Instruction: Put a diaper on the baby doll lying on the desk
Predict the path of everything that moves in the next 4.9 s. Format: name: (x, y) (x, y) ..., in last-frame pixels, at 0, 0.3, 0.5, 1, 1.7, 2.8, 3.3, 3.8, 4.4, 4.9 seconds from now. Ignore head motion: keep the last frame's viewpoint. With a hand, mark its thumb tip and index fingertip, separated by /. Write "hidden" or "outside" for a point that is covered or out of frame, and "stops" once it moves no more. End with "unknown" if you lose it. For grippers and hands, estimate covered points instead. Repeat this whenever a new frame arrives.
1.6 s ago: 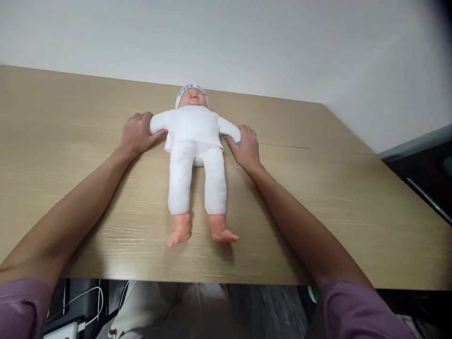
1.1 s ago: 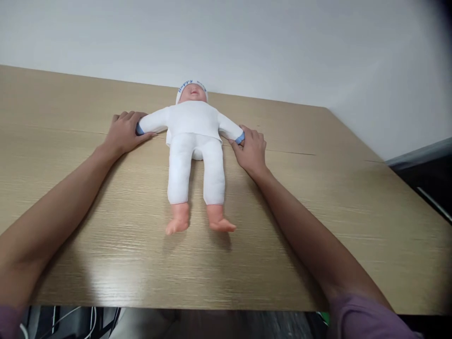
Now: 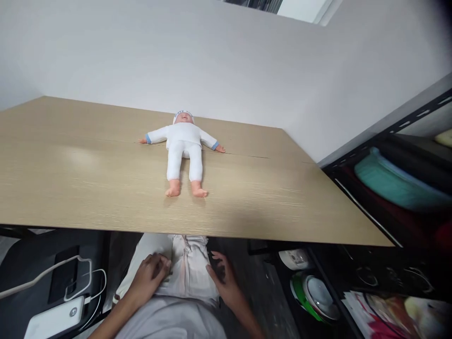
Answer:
baby doll in white outfit: (184, 143) (184, 143) (184, 143) (184, 143) (184, 143) (182, 132) (189, 126) (186, 119) (184, 127) (179, 140)
white disposable diaper: (189, 264) (190, 266) (198, 311) (183, 265) (179, 248) (181, 243) (180, 195) (180, 185) (179, 172) (179, 172)
left hand: (171, 261)/(170, 269) (199, 259)/(185, 267) (196, 297)/(187, 294) (178, 271)/(168, 257) (156, 240)/(160, 232) (198, 162)/(204, 162) (199, 142)/(205, 134) (198, 133)/(203, 126) (196, 147)/(202, 139) (174, 171)/(180, 162)
right hand: (208, 265)/(210, 255) (197, 260)/(198, 258) (207, 297)/(204, 283) (192, 273)/(195, 263) (168, 229)/(173, 204) (165, 216)/(168, 194) (167, 170)/(170, 158) unknown

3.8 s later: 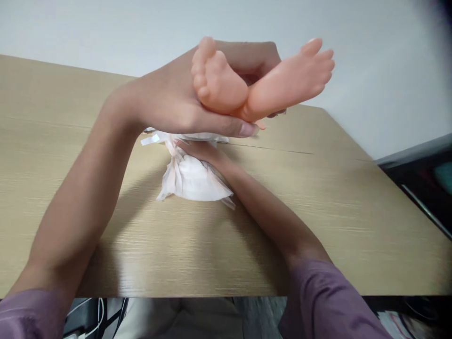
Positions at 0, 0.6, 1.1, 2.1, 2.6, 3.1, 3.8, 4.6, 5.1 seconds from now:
baby doll in white outfit: (237, 89) (232, 120) (204, 143) (199, 139) (203, 146) stops
white disposable diaper: (190, 197) (190, 179) (190, 179) (191, 179) (199, 144) (194, 145) (194, 158) stops
left hand: (259, 133)/(264, 111) (244, 164)/(256, 141) (188, 199)/(198, 179) (172, 212)/(174, 195) (184, 120)/(175, 127) (189, 117)/(182, 127) (232, 150)/(226, 143) (225, 163)/(224, 137) (221, 160)/(222, 131)

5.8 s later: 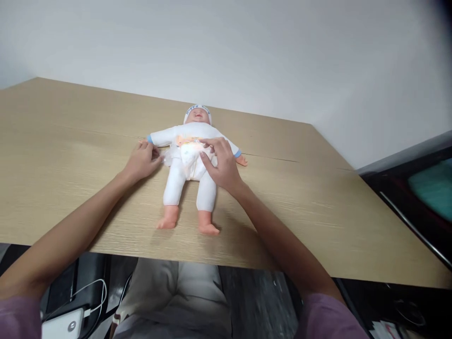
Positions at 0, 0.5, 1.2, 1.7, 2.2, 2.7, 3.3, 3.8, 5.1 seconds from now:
left hand: (162, 157)/(157, 155) (164, 143)/(155, 151) (184, 138)/(177, 141) (187, 153)/(183, 156) (189, 173)/(177, 172) (189, 174)/(180, 176) (187, 170)/(171, 164) (190, 172)/(185, 170) (171, 158)/(168, 160)
right hand: (201, 152)/(197, 141) (171, 151)/(173, 131) (188, 139)/(181, 123) (200, 162)/(193, 160) (195, 179)/(198, 180) (194, 181)/(193, 180) (198, 177)/(209, 169) (198, 178)/(201, 178) (218, 171)/(221, 165)

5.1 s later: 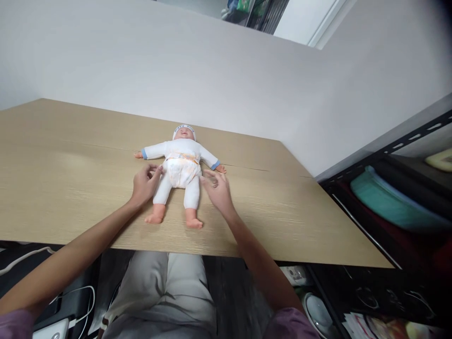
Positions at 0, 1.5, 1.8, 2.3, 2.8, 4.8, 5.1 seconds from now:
baby doll in white outfit: (182, 160) (201, 282) outside outside outside outside outside
white disposable diaper: (182, 170) (182, 170) (182, 170) outside outside hidden (187, 274)
left hand: (163, 167)/(161, 169) (148, 310)/(144, 272) outside outside/(181, 325) (193, 327)/(195, 317) outside outside
right hand: (202, 178)/(205, 173) (224, 232)/(221, 217) (198, 294)/(192, 276) (197, 300)/(194, 299) (200, 275)/(198, 274) unknown

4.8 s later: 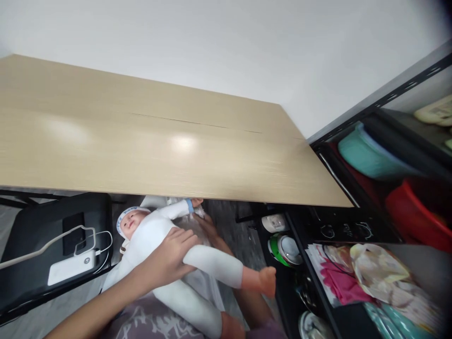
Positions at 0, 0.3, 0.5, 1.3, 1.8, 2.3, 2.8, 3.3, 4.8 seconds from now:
baby doll in white outfit: (166, 256) (166, 256) (167, 261) (157, 272) (185, 248) (182, 185) (183, 148) (184, 121) (179, 114)
left hand: (192, 261)/(198, 254) (194, 274)/(201, 261) (194, 278)/(203, 264) (126, 276)/(121, 262) (140, 230)/(139, 215) (152, 167)/(144, 157) (159, 134)/(152, 130) (163, 113)/(155, 108) (188, 215)/(183, 219)

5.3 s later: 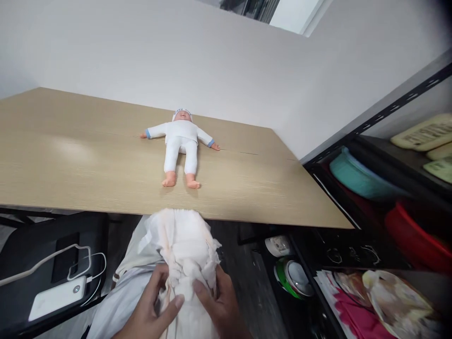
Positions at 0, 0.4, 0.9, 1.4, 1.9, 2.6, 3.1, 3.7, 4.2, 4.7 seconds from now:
baby doll in white outfit: (182, 139) (182, 139) (182, 139) (182, 139) (182, 139) (182, 139) (182, 139) (184, 130) (188, 126) (186, 126)
white disposable diaper: (185, 273) (184, 243) (183, 248) (182, 252) (186, 253) (180, 231) (181, 227) (182, 224) (180, 191) (178, 167)
right hand: (193, 279)/(193, 268) (190, 242)/(194, 235) (195, 214)/(202, 198) (200, 222)/(197, 213) (174, 215)/(175, 197) (165, 209)/(168, 191) (165, 209)/(168, 191) (169, 189)/(168, 176) unknown

